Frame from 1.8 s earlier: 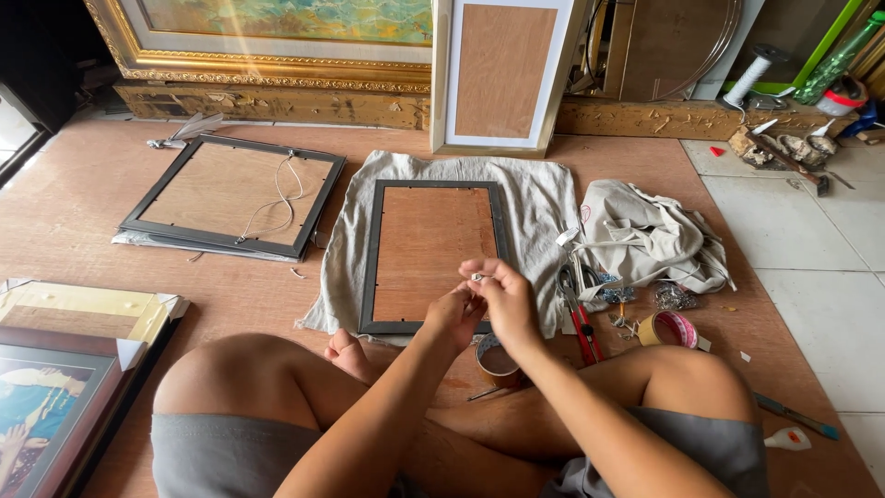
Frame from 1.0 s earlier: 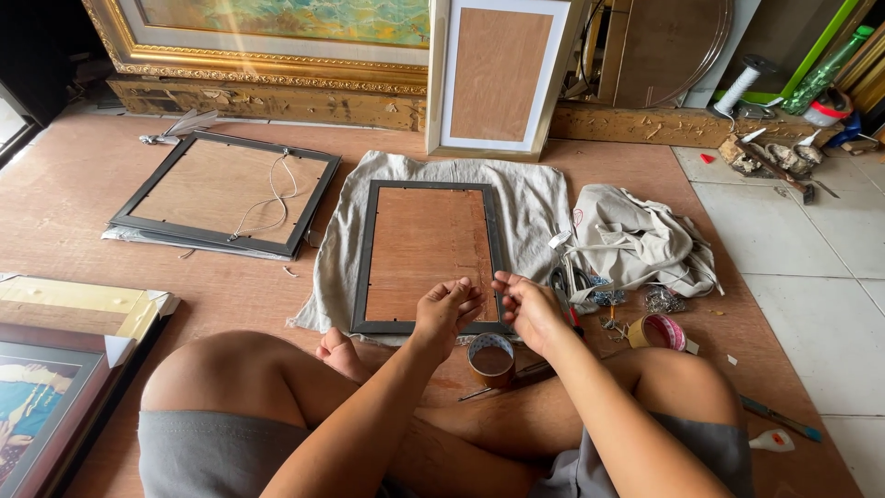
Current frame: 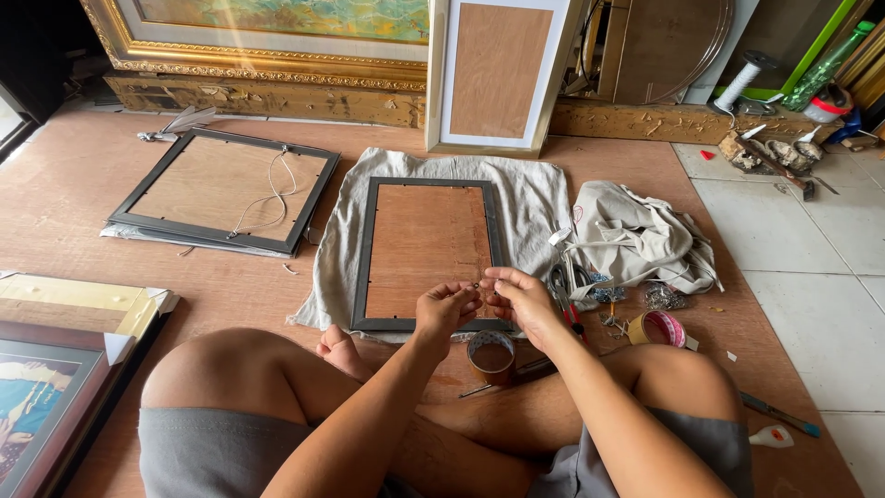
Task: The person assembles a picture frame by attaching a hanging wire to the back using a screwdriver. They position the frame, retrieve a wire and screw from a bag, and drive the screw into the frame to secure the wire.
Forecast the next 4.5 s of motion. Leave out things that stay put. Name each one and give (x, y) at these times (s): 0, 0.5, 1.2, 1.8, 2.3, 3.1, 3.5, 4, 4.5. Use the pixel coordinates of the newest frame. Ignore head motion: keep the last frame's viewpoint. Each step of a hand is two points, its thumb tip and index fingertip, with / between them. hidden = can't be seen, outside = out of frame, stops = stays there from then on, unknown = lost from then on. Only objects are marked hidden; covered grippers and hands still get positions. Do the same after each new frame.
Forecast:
red-collared screwdriver: (509, 379) (509, 379) (509, 379) (509, 379) (509, 379) (530, 368) (587, 256) (524, 256) (532, 168)
small metal ring hanger: (477, 286) (479, 291) (478, 292) (479, 293) (480, 293) (478, 302) (477, 299) (480, 255) (497, 251)
left hand: (473, 287)/(472, 286) (479, 292)/(476, 291) (476, 293)/(475, 291) (478, 294)/(475, 291) (481, 299)/(479, 293) (479, 306)/(475, 304) (475, 303)/(472, 299) (481, 258)/(479, 254) (495, 253)/(496, 252)
right hand: (495, 285)/(486, 270) (483, 282)/(482, 276) (482, 287)/(482, 283) (482, 292)/(479, 288) (483, 294)/(482, 288) (559, 359)/(544, 347) (582, 275)/(584, 267) (503, 265)/(511, 278) (561, 202)/(567, 194)

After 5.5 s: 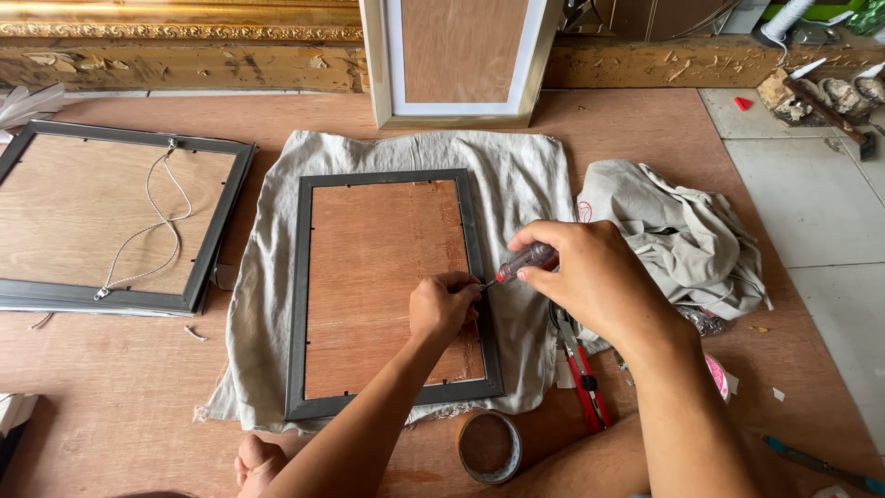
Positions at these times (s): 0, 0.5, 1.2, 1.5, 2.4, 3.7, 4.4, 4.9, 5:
red-collared screwdriver: (506, 274) (507, 270) (504, 274) (502, 280) (497, 284) (497, 307) (488, 307) (500, 300) (498, 304)
left hand: (477, 289)/(480, 286) (477, 291)/(480, 287) (477, 296)/(480, 290) (478, 296)/(482, 292) (476, 305)/(482, 299) (485, 310)/(478, 300) stops
right hand: (530, 277)/(515, 250) (524, 273)/(509, 246) (517, 271)/(508, 247) (517, 277)/(504, 256) (511, 276)/(508, 267) (546, 288)/(511, 299) (521, 289)/(508, 287) (555, 282)/(517, 274) (541, 297)/(517, 293)

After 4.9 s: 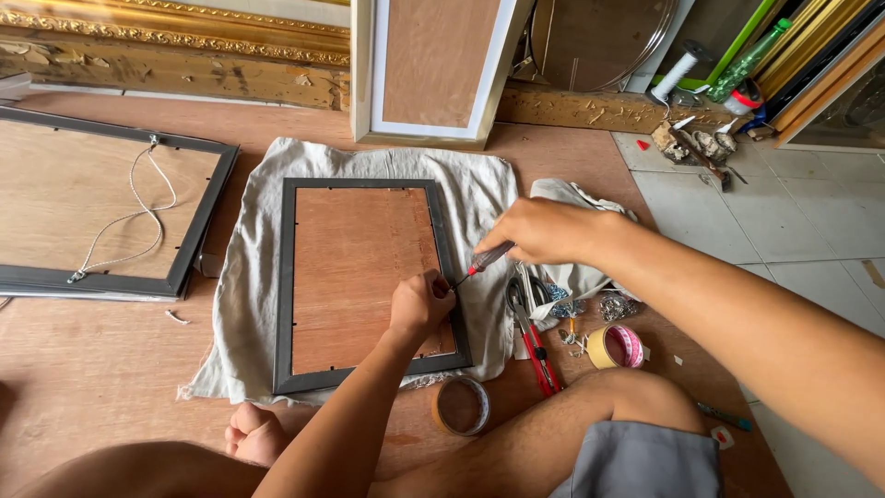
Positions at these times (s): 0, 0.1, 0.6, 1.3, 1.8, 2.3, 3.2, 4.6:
right hand: (515, 257)/(485, 252) (504, 269)/(485, 268) (499, 263)/(480, 260) (484, 245)/(503, 262) (482, 252)/(497, 268) (472, 257)/(478, 264) (498, 254)/(478, 252) (473, 246)/(483, 254)

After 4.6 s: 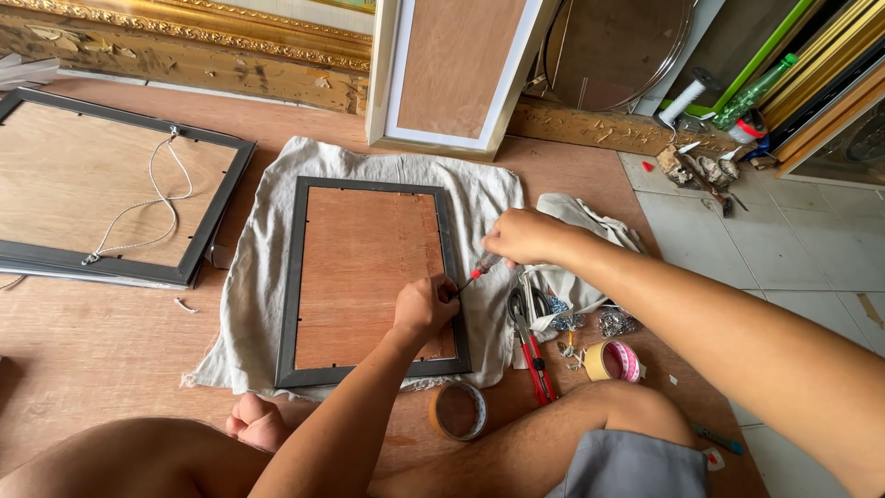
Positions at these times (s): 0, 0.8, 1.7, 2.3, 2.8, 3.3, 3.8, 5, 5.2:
left hand: (456, 304)/(453, 294) (453, 305)/(456, 294) (452, 306)/(454, 296) (455, 307)/(452, 296) (449, 299)/(446, 297) (429, 265)/(406, 271) (455, 309)/(448, 294) (452, 302)/(451, 294) (452, 303)/(450, 294)
right hand: (483, 253)/(492, 261) (502, 248)/(488, 260) (467, 265)/(466, 265) (483, 268)/(476, 267) (496, 269)/(485, 276) (488, 276)/(493, 251) (474, 261)/(474, 268) (486, 271)/(477, 266) (475, 257)/(479, 260)

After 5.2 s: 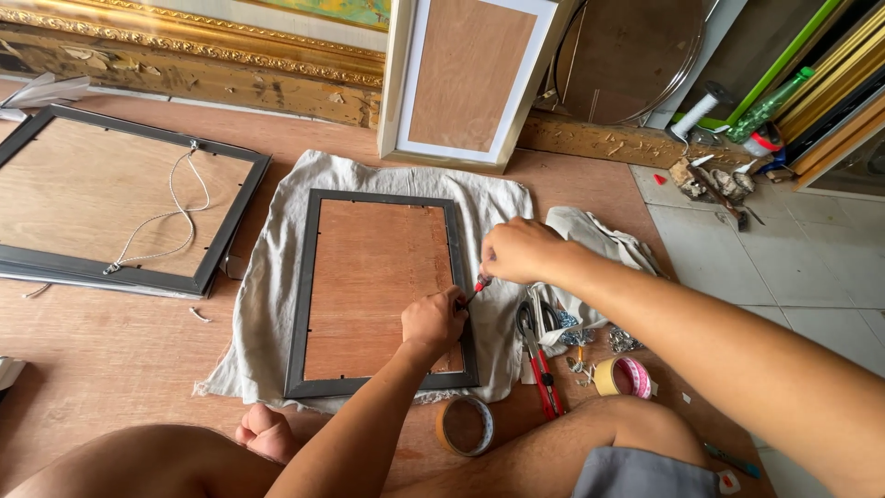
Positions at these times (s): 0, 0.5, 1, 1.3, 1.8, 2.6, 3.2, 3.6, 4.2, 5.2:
red-collared screwdriver: (480, 285) (481, 292) (477, 287) (477, 289) (489, 286) (484, 288) (485, 285) (489, 285) (517, 267) (846, 324)
small metal ring hanger: (463, 306) (465, 304) (465, 303) (464, 304) (465, 309) (464, 311) (468, 310) (472, 309) hidden (492, 302)
beige cloth drawstring bag: (599, 252) (599, 252) (599, 252) (599, 252) (599, 252) (599, 252) (599, 252) (599, 252) (599, 252) (621, 266)
left hand: (462, 315)/(460, 306) (460, 312)/(460, 305) (462, 312)/(462, 303) (460, 313)/(460, 306) (461, 316)/(456, 308) (459, 322)/(460, 311) (462, 328)/(465, 318) (463, 333)/(468, 319) (464, 330)/(470, 313) (641, 317)/(644, 284)
right hand: (486, 270)/(490, 273) (501, 284)/(496, 283) (472, 279)/(476, 261) (499, 276)/(490, 281) (498, 286)/(496, 263) (482, 278)/(488, 255) (492, 282)/(483, 273) (503, 266)/(491, 265) (550, 247)/(540, 255) (798, 290)/(807, 304)

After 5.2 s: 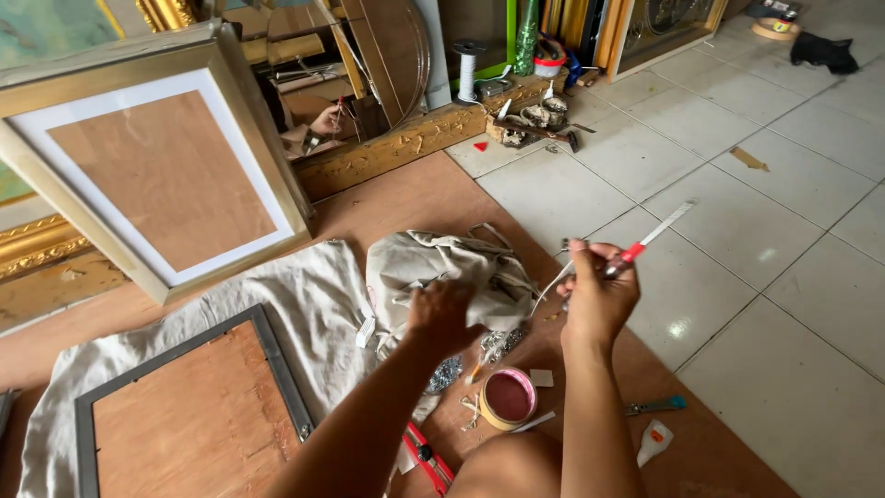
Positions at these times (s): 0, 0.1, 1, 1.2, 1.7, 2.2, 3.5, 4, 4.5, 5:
red-collared screwdriver: (632, 253) (664, 258) (538, 251) (515, 253) (443, 293) (487, 264) (364, 388) outside outside outside
black picture frame with reddish plywood back: (194, 422) (194, 422) (194, 422) (194, 422) (194, 422) (194, 422) (242, 419) (223, 437) stops
thin dark wire: hidden hidden (477, 285) (448, 271) (341, 326) hidden hidden hidden hidden hidden
left hand: (484, 329)/(474, 290) (465, 326)/(450, 287) (436, 279)/(445, 300) (410, 268)/(430, 276) (243, 322)/(239, 331) (360, 431)/(361, 442) outside outside/(230, 486) outside outside
right hand: (574, 241)/(591, 249) (606, 235)/(622, 246) (514, 272)/(519, 257) (484, 260)/(480, 275) (421, 329)/(425, 318) (474, 287)/(476, 268) (338, 418)/(346, 399) outside outside outside

